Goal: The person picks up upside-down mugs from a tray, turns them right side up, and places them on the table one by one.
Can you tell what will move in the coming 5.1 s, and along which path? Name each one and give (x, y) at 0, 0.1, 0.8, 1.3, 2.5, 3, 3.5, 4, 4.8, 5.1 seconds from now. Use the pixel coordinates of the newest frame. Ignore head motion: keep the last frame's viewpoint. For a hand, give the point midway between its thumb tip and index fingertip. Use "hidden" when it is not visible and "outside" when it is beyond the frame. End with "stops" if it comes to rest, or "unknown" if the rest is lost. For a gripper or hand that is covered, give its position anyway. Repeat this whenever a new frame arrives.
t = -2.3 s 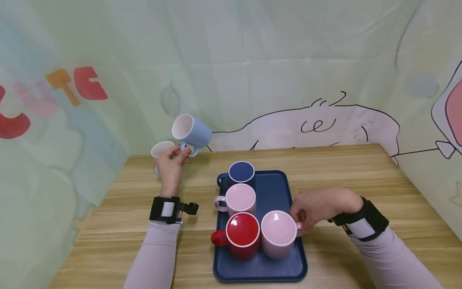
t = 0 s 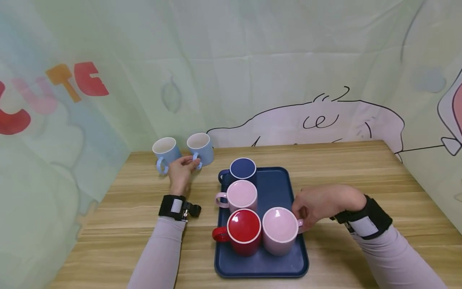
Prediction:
pink mug: (280, 230) (280, 230) (280, 230) (281, 230) (282, 227) (285, 222) (284, 217) (284, 212) (281, 196) (278, 185)
left hand: (190, 158) (191, 158) (191, 159) (190, 158) (190, 159) (185, 154) (182, 148) (186, 147) (190, 147) (191, 148)
right hand: (291, 227) (291, 227) (288, 228) (289, 227) (294, 220) (298, 215) (298, 212) (297, 207) (292, 190) (291, 183)

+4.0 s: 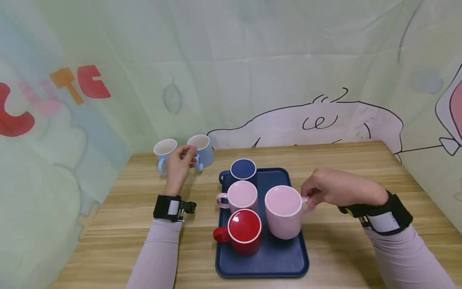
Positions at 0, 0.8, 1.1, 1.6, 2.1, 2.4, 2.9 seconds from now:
pink mug: (284, 212) (281, 196) (278, 185) (272, 173) (267, 163) (266, 155) hidden
left hand: (187, 148) (191, 149) (192, 149) (198, 147) (205, 147) (209, 148) unknown
right hand: (297, 207) (291, 190) (291, 183) (283, 174) (277, 166) (273, 160) unknown

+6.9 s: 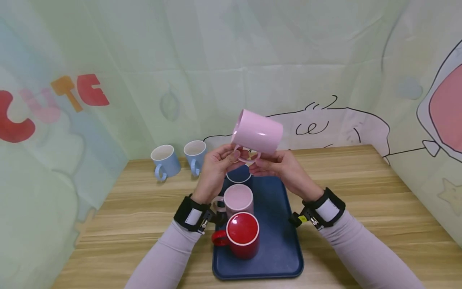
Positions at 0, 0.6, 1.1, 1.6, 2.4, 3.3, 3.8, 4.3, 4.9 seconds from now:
pink mug: (257, 132) (246, 128) (237, 124) (228, 123) (226, 129) (225, 138) (226, 141) (228, 145) (227, 151)
left hand: (231, 148) (220, 144) (213, 141) (205, 139) (206, 142) (207, 147) (209, 149) (211, 152) (211, 156)
right hand: (247, 160) (263, 157) (265, 162) (269, 170) (273, 179) (274, 184) stops

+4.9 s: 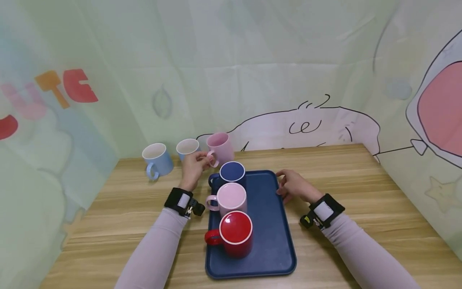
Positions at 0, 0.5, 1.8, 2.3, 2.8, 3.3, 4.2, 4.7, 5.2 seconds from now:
left hand: (204, 155) (207, 159) (213, 160) (203, 160) (208, 167) (212, 175) (213, 177) (211, 175) (209, 176)

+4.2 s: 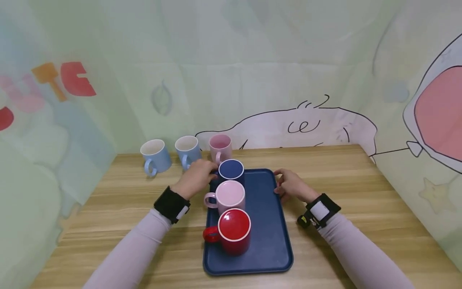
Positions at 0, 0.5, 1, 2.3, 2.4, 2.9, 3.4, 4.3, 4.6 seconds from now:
navy blue mug: (231, 173) (231, 173) (232, 173) (231, 170) (230, 169) (232, 161) (231, 153) (226, 141) (222, 136)
left hand: (212, 175) (210, 173) (208, 174) (208, 169) (208, 167) (209, 162) (208, 158) (206, 151) (205, 148)

